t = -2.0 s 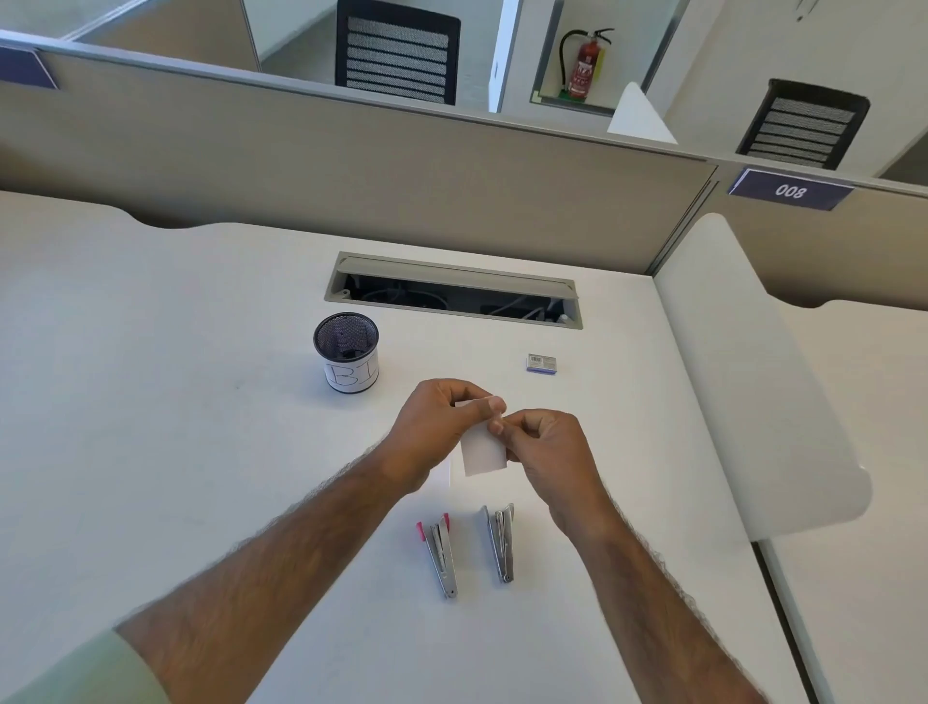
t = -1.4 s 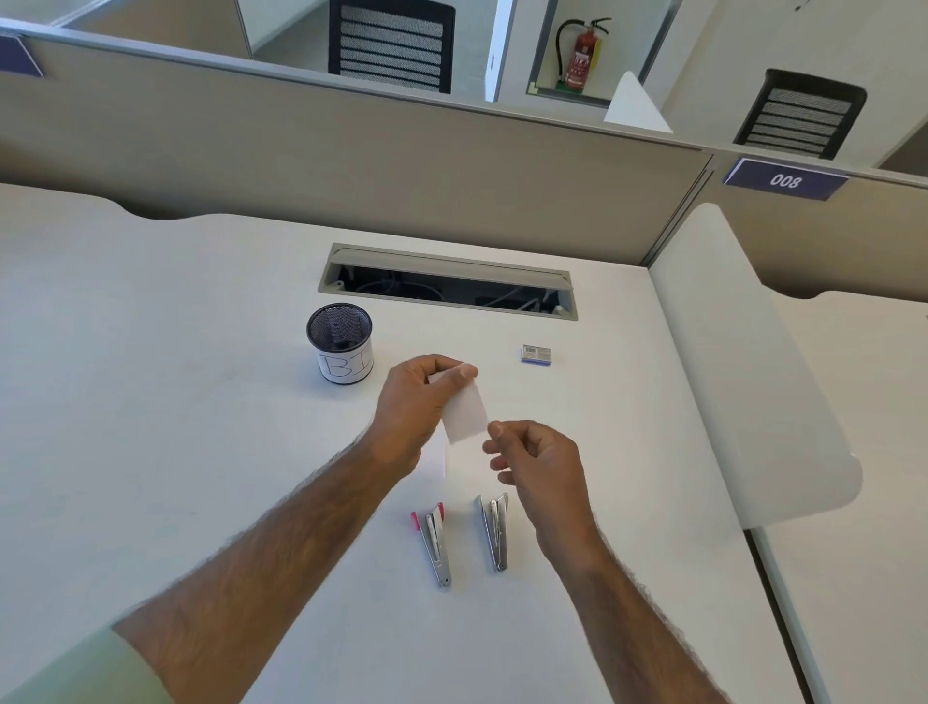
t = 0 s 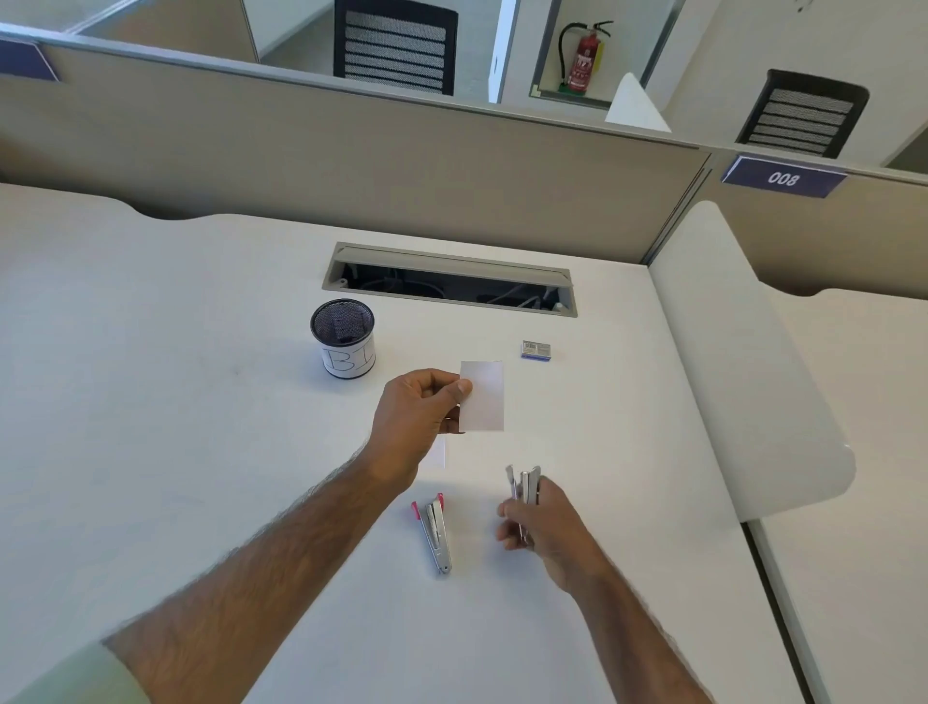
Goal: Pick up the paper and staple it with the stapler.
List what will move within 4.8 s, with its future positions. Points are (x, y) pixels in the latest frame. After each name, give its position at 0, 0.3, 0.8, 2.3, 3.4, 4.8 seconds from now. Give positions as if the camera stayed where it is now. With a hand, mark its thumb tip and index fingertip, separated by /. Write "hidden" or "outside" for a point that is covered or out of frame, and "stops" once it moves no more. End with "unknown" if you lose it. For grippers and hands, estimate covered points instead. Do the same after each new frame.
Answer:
small white paper slip: (481, 396) (489, 396) (490, 381) (492, 387) (513, 170) outside
silver stapler: (525, 501) (537, 441) (529, 386) (524, 424) (500, 507) hidden
left hand: (464, 386)/(467, 393) (472, 383)/(473, 392) (473, 367)/(476, 373) (474, 374)/(478, 378) (496, 186)/(492, 185) outside
right hand: (505, 513)/(513, 501) (542, 403)/(506, 413) (526, 396)/(521, 387) (505, 409)/(512, 410) (471, 497)/(505, 503) outside

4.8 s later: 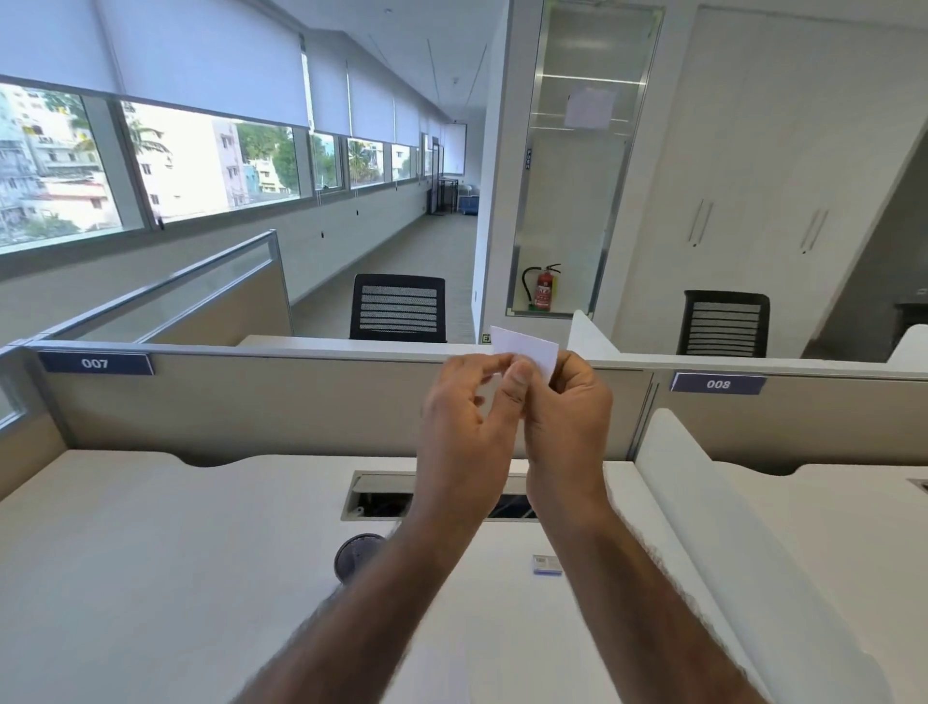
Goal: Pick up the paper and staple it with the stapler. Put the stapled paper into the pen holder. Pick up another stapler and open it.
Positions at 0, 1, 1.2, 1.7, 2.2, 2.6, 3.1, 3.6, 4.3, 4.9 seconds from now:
small white paper slip: (523, 353) (508, 376) (501, 379) (433, 489) (373, 535) (358, 556) (355, 566) stops
left hand: (522, 363)/(518, 356) (508, 374)/(508, 372) (500, 376)/(501, 372) (387, 636)/(377, 608) (358, 690)/(343, 639) (351, 687)/(342, 635) (349, 691)/(342, 637) (349, 691)/(341, 642) outside outside
right hand: (516, 353)/(516, 355) (538, 374)/(533, 374) (533, 379)/(529, 377) (459, 475)/(453, 480) (402, 523)/(385, 532) (376, 535)/(365, 538) (368, 545)/(360, 543) (452, 632)/(445, 624) outside outside

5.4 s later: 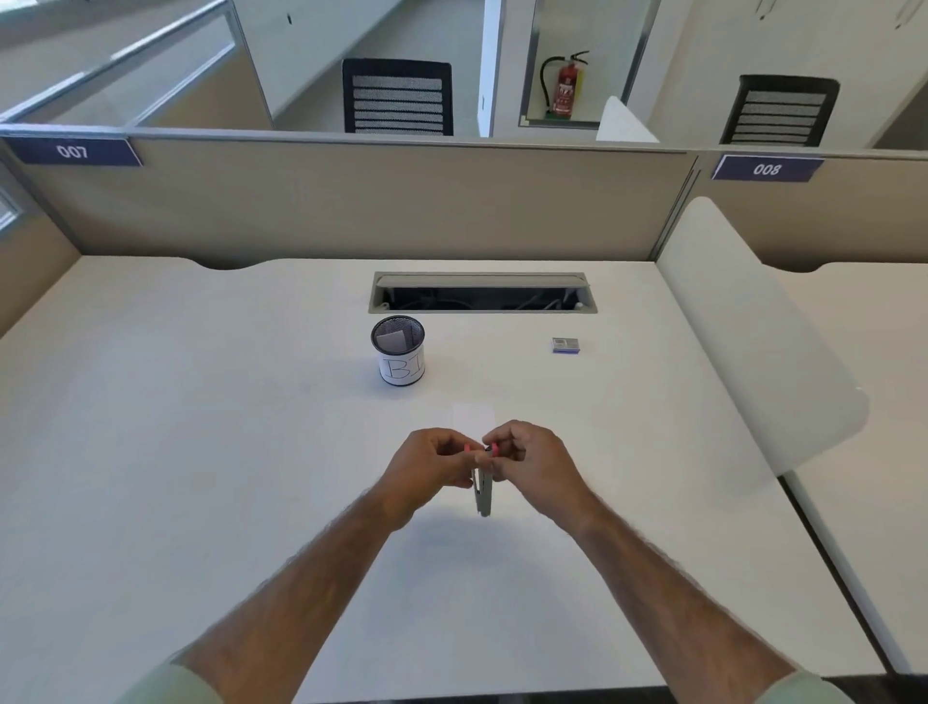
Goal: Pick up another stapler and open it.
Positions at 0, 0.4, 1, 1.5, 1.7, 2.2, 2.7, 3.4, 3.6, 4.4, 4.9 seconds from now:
pink-tipped metal stapler: (483, 480) (483, 458) (496, 396) (480, 391) (466, 387) (446, 385) (457, 385) (473, 372) (479, 370) (504, 337) (513, 315)
left hand: (487, 457)/(484, 456) (482, 438)/(482, 440) (432, 401)/(437, 382) (445, 389)/(449, 372) (438, 384)/(444, 368) (435, 387)/(441, 376) (445, 389)/(453, 377) (432, 374)/(437, 363) (440, 373)/(446, 361) (457, 391)/(486, 370) (477, 386)/(501, 364)
right hand: (478, 459)/(487, 446) (489, 450)/(490, 436) (549, 402)/(558, 388) (488, 404)/(466, 373) (479, 396)/(443, 365) (471, 399)/(447, 378) (480, 398)/(479, 393) (500, 370)/(518, 369) (505, 371)/(510, 376) (516, 351)/(494, 342) (522, 329)/(497, 318)

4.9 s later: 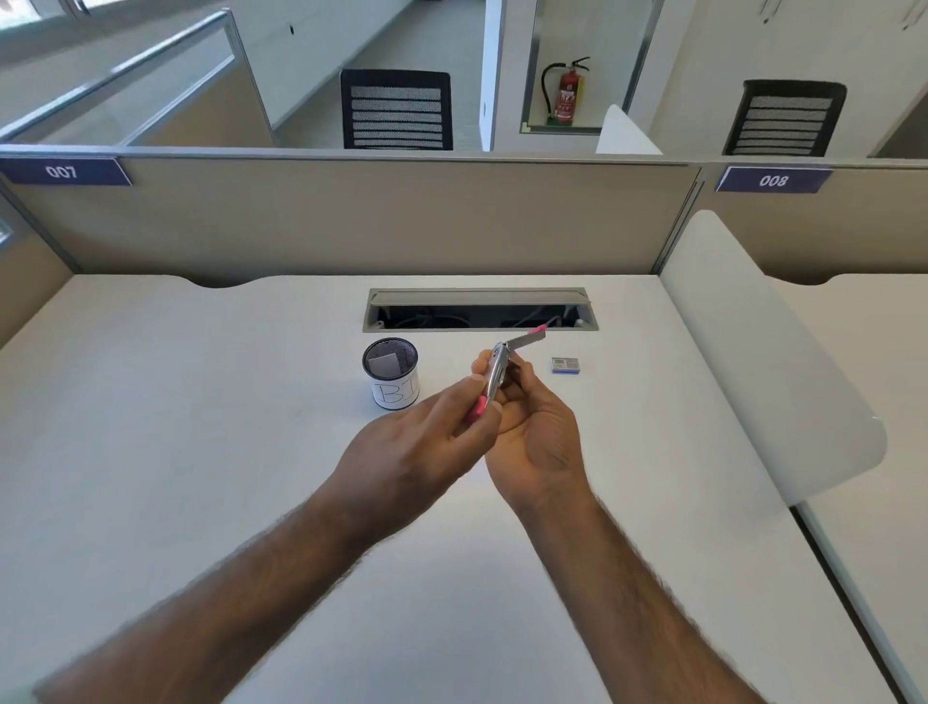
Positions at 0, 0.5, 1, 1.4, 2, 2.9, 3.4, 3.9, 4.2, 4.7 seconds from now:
pink-tipped metal stapler: (502, 353) (521, 354) (511, 358) (509, 355) (497, 350) (505, 350) (508, 372) (499, 362) (499, 344) (491, 357)
left hand: (464, 429)/(490, 405) (483, 418)/(504, 426) (492, 437)/(515, 443) (489, 430)/(514, 436) (471, 379)/(474, 359) (452, 429)/(479, 429) (460, 458)/(497, 448) (447, 443)/(473, 437) (467, 404)/(478, 397) (458, 372)/(459, 355)
right hand: (514, 363)/(487, 352) (530, 362)/(500, 355) (518, 357)/(489, 370) (514, 353)/(491, 374) (527, 341)/(511, 347) (515, 362)/(488, 364) (506, 369)/(487, 384) (499, 369)/(482, 377) (501, 355)/(483, 357) (528, 353)/(502, 352)

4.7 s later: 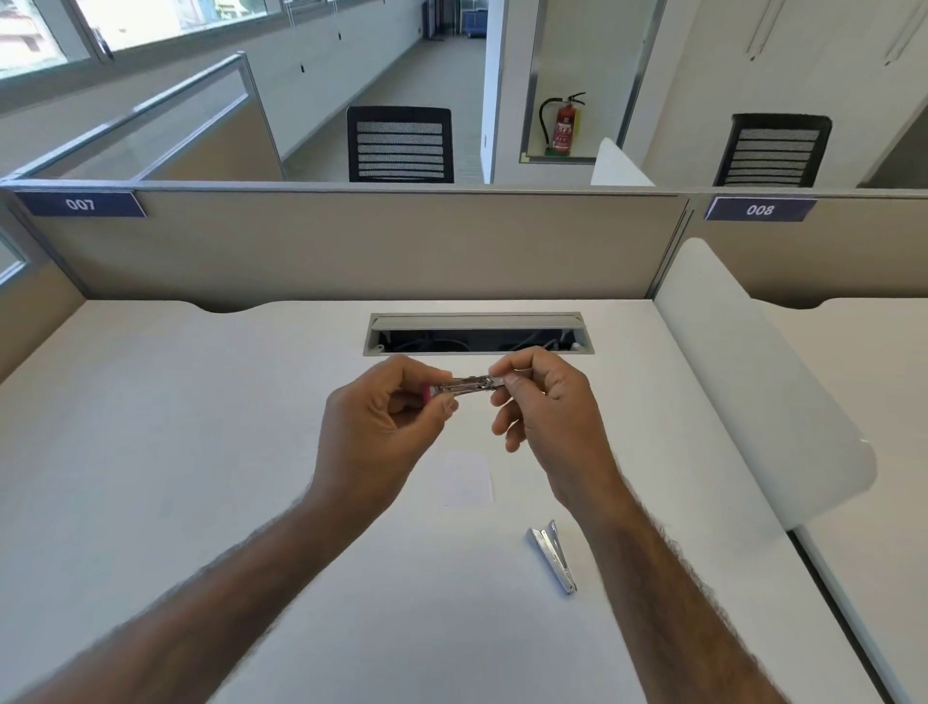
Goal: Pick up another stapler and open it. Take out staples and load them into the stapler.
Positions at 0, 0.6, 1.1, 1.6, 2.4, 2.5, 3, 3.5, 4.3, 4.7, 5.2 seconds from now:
pink-tipped metal stapler: (481, 383) (480, 401) (464, 479) (448, 509) (460, 538) (466, 542) (471, 563) (455, 541) (461, 561) stops
left hand: (450, 397)/(450, 382) (442, 403)/(441, 391) (417, 404)/(429, 408) (432, 419)/(443, 430) (450, 448)/(460, 459) (444, 459)/(457, 467) (424, 515)/(439, 515) (423, 516)/(435, 513) (386, 485)/(369, 460) (382, 473)/(352, 444) (379, 470)/(352, 439)
right hand: (519, 379)/(493, 378) (516, 392)/(492, 389) (482, 449)/(457, 435) (470, 487)/(452, 487) (476, 505)/(477, 491) (484, 507)/(479, 490) (457, 537)/(474, 556) (464, 549)/(463, 552) (459, 525)/(470, 543) (447, 407)/(433, 408) (397, 376)/(385, 375)

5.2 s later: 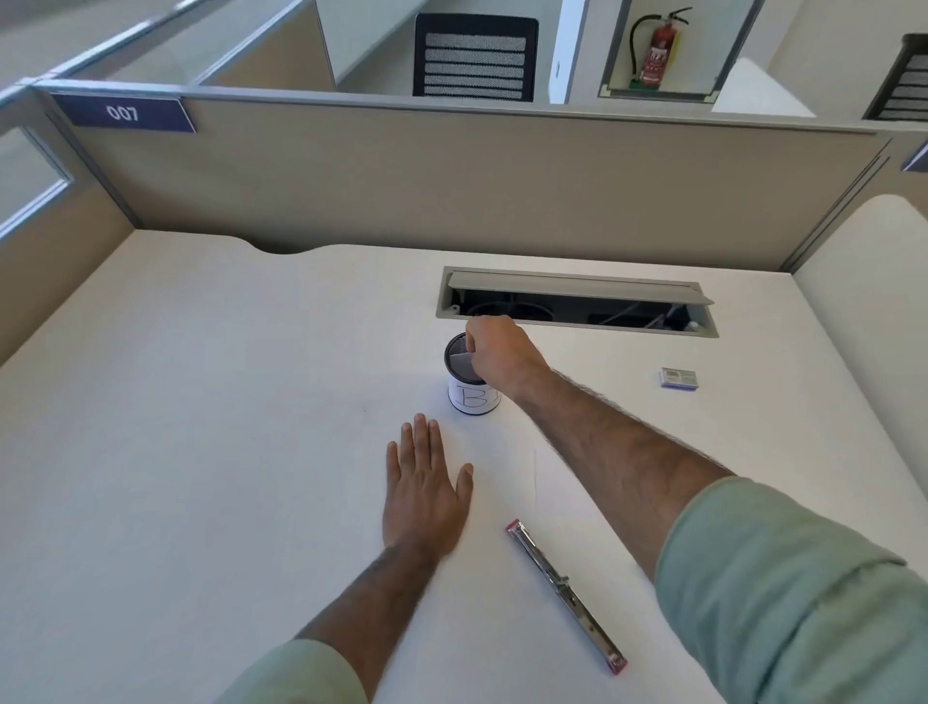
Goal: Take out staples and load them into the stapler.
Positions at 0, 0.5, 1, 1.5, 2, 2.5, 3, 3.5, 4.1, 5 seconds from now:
small staple box: (677, 379) (677, 379) (677, 379) (681, 380) (683, 384) (655, 413) (643, 417) (632, 425) stops
left hand: (462, 464)/(427, 421) (460, 466)/(425, 423) (596, 399)/(595, 394) (666, 376)/(660, 389) (674, 377)/(665, 383) (638, 405)/(629, 410) (632, 407)/(626, 410) (614, 416)/(610, 420) (618, 425)/(616, 431) (620, 422)/(610, 425)
right hand: (491, 353)/(474, 349) (553, 346)/(538, 345) (732, 411)/(715, 404) (706, 405)/(705, 389) (703, 403)/(699, 395) (703, 420)/(693, 417) (675, 417)/(678, 414) (676, 428)/(675, 420) (678, 453)/(669, 428) (689, 434)/(674, 423)

